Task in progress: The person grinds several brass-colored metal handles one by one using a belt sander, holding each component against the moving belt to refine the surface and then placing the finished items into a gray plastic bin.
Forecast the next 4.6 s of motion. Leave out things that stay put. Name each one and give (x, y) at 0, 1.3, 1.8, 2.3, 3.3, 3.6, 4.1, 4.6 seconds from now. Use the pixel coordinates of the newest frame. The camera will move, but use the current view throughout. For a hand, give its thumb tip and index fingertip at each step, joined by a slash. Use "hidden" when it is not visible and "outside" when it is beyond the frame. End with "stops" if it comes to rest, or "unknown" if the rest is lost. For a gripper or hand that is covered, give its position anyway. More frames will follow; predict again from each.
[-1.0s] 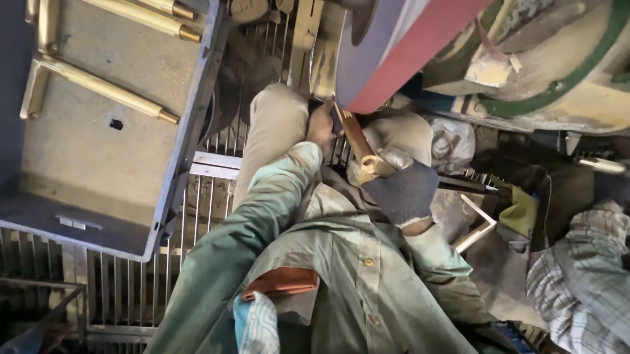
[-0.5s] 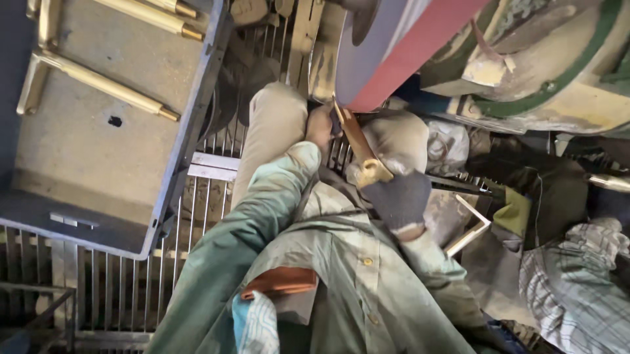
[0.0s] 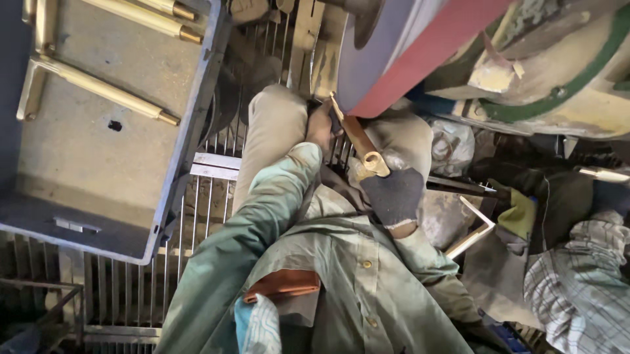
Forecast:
L-shaped brass handle: (361, 142) (361, 145) (380, 158) (369, 158) (353, 149) (355, 153) (358, 158) (355, 151)
left hand: (329, 99)/(339, 105) (332, 102)/(343, 112) (333, 103)/(341, 114) (336, 103)/(345, 109) (340, 117)/(345, 126) (340, 113)/(347, 121) (337, 107)/(349, 113) (331, 112)/(341, 121)
right hand: (356, 167)/(371, 168) (350, 169)/(359, 179) (377, 202)/(374, 203) (380, 188)/(346, 185) (345, 153)/(315, 144) (346, 166)/(314, 156) (343, 185)/(317, 179) (340, 167)/(318, 165)

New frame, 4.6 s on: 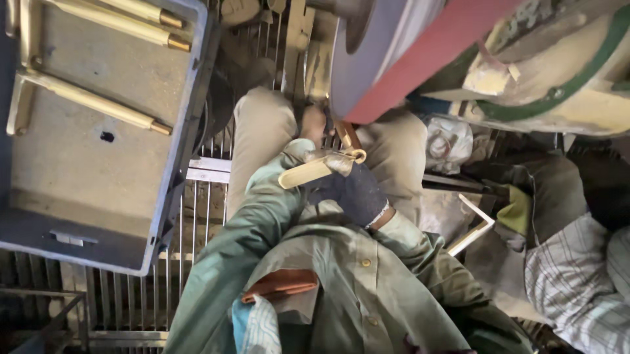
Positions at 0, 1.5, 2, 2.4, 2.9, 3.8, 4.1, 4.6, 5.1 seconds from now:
L-shaped brass handle: (348, 141) (348, 145) (347, 138) (357, 148) (396, 155) (394, 125) (395, 126) (405, 131) (411, 165)
left hand: (323, 103)/(333, 110) (323, 92)/(334, 104) (326, 97)/(335, 104) (319, 95)/(330, 105) (296, 119)/(320, 129) (311, 87)/(316, 95) (310, 84)/(318, 97) (313, 90)/(319, 100) (325, 116)/(329, 119)
right hand: (333, 159)/(311, 158) (345, 182)/(332, 180) (344, 164)/(334, 170) (360, 202)/(350, 199) (447, 192)/(445, 171) (439, 142)/(446, 127) (435, 145)/(439, 128) (435, 161)/(436, 157) (471, 177)/(459, 166)

